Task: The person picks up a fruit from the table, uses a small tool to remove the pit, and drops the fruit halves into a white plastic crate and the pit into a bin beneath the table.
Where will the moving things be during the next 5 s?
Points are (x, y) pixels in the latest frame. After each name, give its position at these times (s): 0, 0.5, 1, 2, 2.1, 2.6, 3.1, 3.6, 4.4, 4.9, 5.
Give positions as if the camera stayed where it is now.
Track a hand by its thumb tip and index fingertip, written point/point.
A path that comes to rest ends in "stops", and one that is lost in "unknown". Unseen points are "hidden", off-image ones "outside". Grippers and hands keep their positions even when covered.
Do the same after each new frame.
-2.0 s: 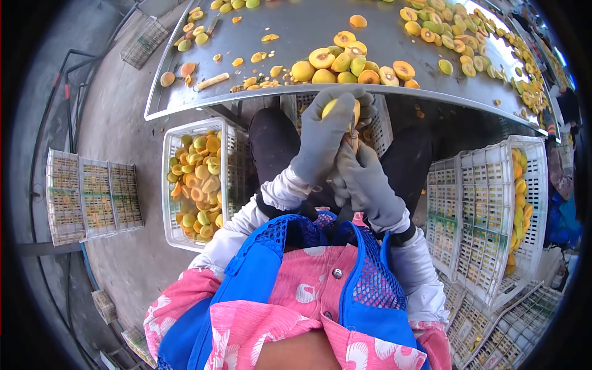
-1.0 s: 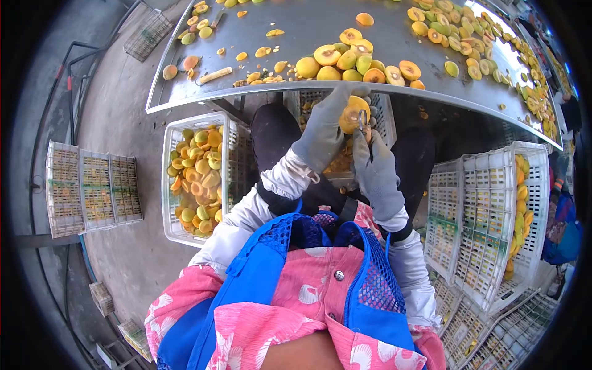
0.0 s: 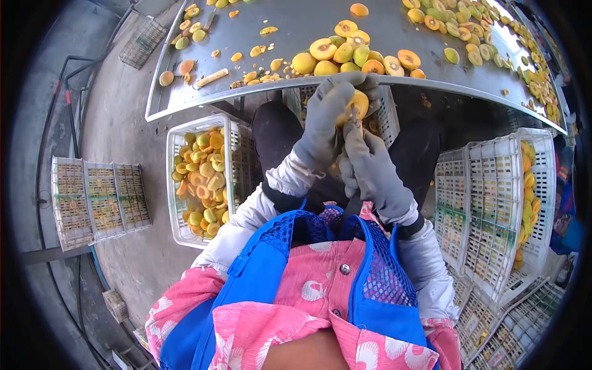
small pitting tool with wooden handle: (354, 122) (351, 135) (342, 153) (343, 131) (344, 138) (344, 138) (391, 144) (370, 82) (367, 103) (367, 128) (366, 126)
yellow peach half: (354, 105) (358, 119) (351, 126) (221, 200) hidden hidden hidden hidden hidden hidden hidden
yellow peach half: (323, 49) (323, 49) (323, 49) (323, 49) (323, 49) (323, 49) (324, 44) (346, 85) (355, 102) (347, 103) (348, 106)
left hand: (345, 88)/(364, 82) (355, 88)/(366, 99) (345, 95)/(361, 114) (214, 194)/(215, 193) (204, 213)/(210, 214) (224, 163)/(225, 160) (329, 49)/(316, 39) (340, 65)/(355, 63) (341, 91)/(349, 88) (357, 103)/(353, 84) (356, 102)/(353, 83)
right hand: (346, 127)/(340, 149) (349, 132)/(345, 158) (341, 133)/(336, 162) (338, 137)/(344, 139) (339, 145)/(345, 146) (338, 145)/(348, 146) (383, 146)/(383, 150) (356, 79)/(373, 66) (357, 110)/(363, 103) (357, 137)/(361, 144) (355, 138)/(358, 145)

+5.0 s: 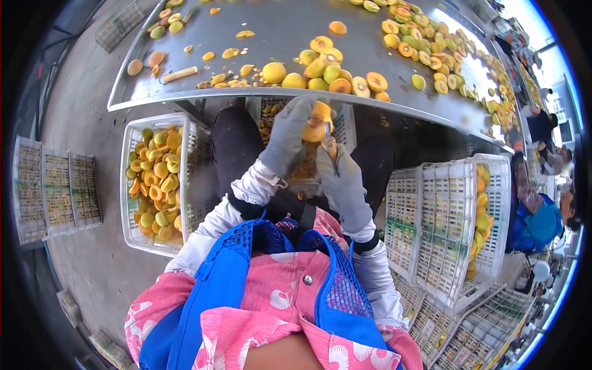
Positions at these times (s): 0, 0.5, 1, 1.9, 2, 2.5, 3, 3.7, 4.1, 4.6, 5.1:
small pitting tool with wooden handle: (330, 143) (324, 140) (315, 144) (309, 150) (309, 145) (302, 136) (304, 162) (312, 162) (346, 157) (335, 150) (320, 141)
yellow peach half: (316, 122) (313, 115) (306, 115) (325, 132) (320, 130) (278, 121) (168, 204) hidden hidden hidden hidden
yellow-green peach half: (316, 68) (316, 68) (316, 68) (316, 68) (316, 68) (316, 68) (316, 68) (316, 68) (314, 62) (330, 128) (311, 127)
left hand: (325, 119)/(323, 101) (312, 102)/(322, 102) (311, 103)/(316, 107) (325, 110)/(336, 120) (315, 105)/(332, 117) (257, 105)/(280, 109) (156, 201)/(161, 202) (222, 96)/(224, 87) (325, 62)/(316, 57) (342, 138)/(334, 107) (292, 103)/(325, 108)
right hand: (319, 153)/(320, 160) (311, 149)/(319, 150) (298, 151)/(302, 154) (319, 143)/(312, 170) (315, 142)/(306, 165) (298, 138)/(297, 156) (298, 161)/(301, 174) (305, 162)/(303, 175) (340, 156)/(332, 167) (333, 147)/(322, 137) (315, 147)/(309, 156)

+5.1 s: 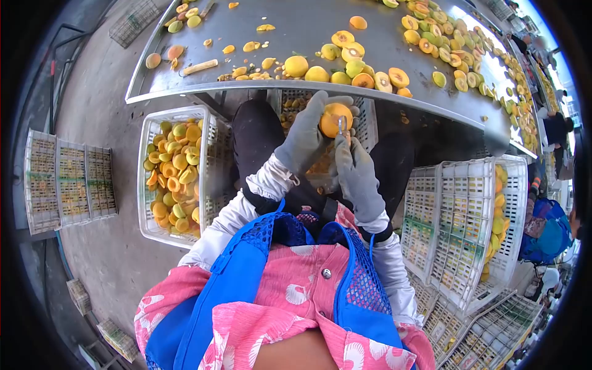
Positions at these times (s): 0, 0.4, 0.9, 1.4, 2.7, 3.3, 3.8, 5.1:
small pitting tool with wooden handle: (344, 134) (340, 138) (337, 139) (338, 140) (327, 156) (316, 138) (347, 157) (342, 121)
yellow-green peach half: (336, 120) (333, 122) (333, 122) (337, 121) (336, 131) (189, 145) hidden hidden
large yellow peach half: (296, 66) (296, 66) (296, 66) (296, 66) (296, 66) (296, 66) (299, 61) (329, 99)
left hand: (317, 95)/(349, 101) (309, 92)/(343, 103) (330, 99)/(334, 103) (328, 98)/(343, 104) (323, 102)/(350, 125) (171, 137)/(183, 133) (307, 64)/(303, 50) (308, 74)/(336, 75)
right hand: (339, 140)/(333, 150) (333, 144)/(343, 146) (327, 145)/(336, 146) (326, 142)/(329, 144) (336, 142)/(324, 167) (318, 134)/(312, 161) (347, 154)/(336, 173) (336, 122)/(322, 138)

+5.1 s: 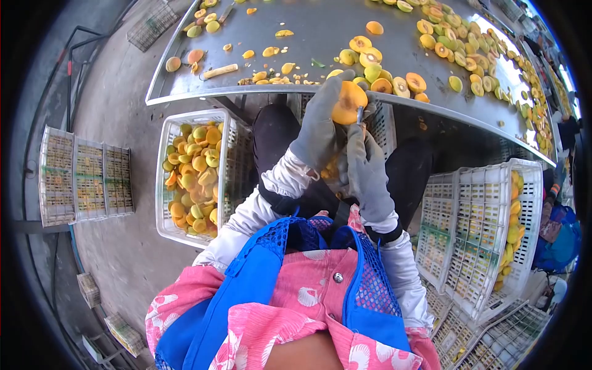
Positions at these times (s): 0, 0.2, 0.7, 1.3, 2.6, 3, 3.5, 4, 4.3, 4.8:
small pitting tool with wooden handle: (361, 125) (362, 122) (352, 132) (351, 138) (317, 142) (367, 143) (372, 134) (365, 107) (364, 110) (363, 124)
large yellow peach half: (348, 103) (349, 101) (352, 110) (349, 111) (223, 139) hidden hidden hidden hidden hidden
yellow peach half: (336, 75) (336, 75) (336, 75) (336, 75) (336, 75) (336, 75) (329, 76) (353, 88) (358, 97) (366, 103)
left hand: (328, 78)/(354, 80) (333, 84)/(354, 75) (339, 89)/(359, 92) (355, 94)/(363, 104) (219, 127)/(215, 131) (342, 76)/(332, 62) (339, 73)/(317, 74) (356, 83)/(359, 70) (342, 67)/(369, 75) (361, 72)/(372, 81)
right hand: (355, 126)/(341, 142) (357, 123)/(341, 137) (340, 136)/(343, 132) (341, 136)/(333, 154) (320, 136)/(315, 164) (371, 140)/(357, 160) (374, 135)/(363, 154) (361, 108)/(351, 132) (356, 116)/(349, 131) (353, 122)/(342, 135)

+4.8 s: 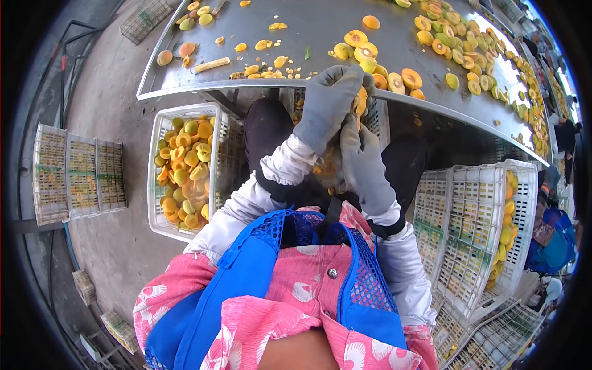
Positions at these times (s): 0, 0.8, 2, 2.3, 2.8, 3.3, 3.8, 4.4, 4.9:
small pitting tool with wooden handle: (356, 121) (350, 136) (343, 146) (329, 139) (339, 122) (389, 126) (344, 109) (345, 122) (343, 129)
yellow peach half: (360, 100) (357, 110) (356, 124) (335, 116) hidden hidden hidden hidden hidden
small greenish peach half: (343, 51) (343, 51) (343, 51) (343, 51) (343, 51) (348, 54) (336, 96) (342, 100) (341, 112)
left hand: (356, 68)/(366, 77) (358, 76)/(374, 97) (360, 95)/(366, 116) (325, 90)/(343, 103) (219, 91)/(215, 86) (348, 55)/(342, 47) (324, 69)/(353, 80) (334, 73)/(355, 86) (340, 83)/(355, 105)
right hand: (346, 119)/(334, 132) (358, 118)/(343, 149) (354, 130)/(343, 157) (341, 126)/(330, 154) (340, 120)/(329, 140) (385, 128)/(375, 136) (343, 111)/(333, 129) (333, 121)/(337, 121) (335, 125)/(338, 133)

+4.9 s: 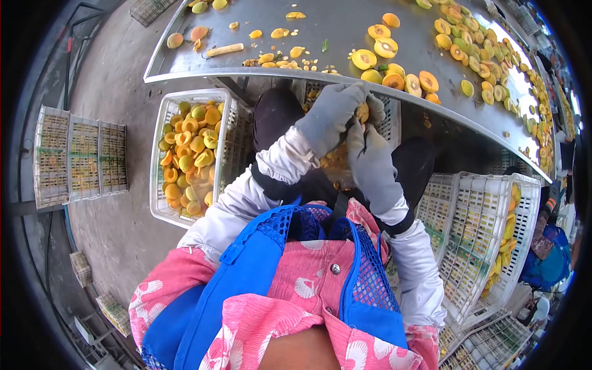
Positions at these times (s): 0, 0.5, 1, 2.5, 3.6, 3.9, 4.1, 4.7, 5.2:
small pitting tool with wooden handle: (361, 129) (362, 147) (354, 140) (374, 124) (341, 126) (340, 140) (338, 151) (342, 147) (321, 120)
green-skinned peach half: (364, 59) (364, 59) (364, 59) (365, 85) (336, 111) (332, 104) (347, 121) (313, 109) (317, 109)
left hand: (363, 82)/(376, 106) (369, 87)/(382, 108) (365, 92)/(375, 114) (373, 93)/(374, 63) (335, 94)/(337, 90) (346, 96)/(346, 96) (349, 104)/(353, 119) (294, 86)/(324, 95) (328, 104)/(323, 96)
right hand: (353, 125)/(354, 132) (368, 122)/(356, 155) (366, 120)/(350, 149) (389, 91)/(373, 96) (329, 131)/(337, 133) (345, 129)/(342, 141) (337, 127)/(335, 158) (353, 125)/(337, 157) (317, 123)/(315, 145)

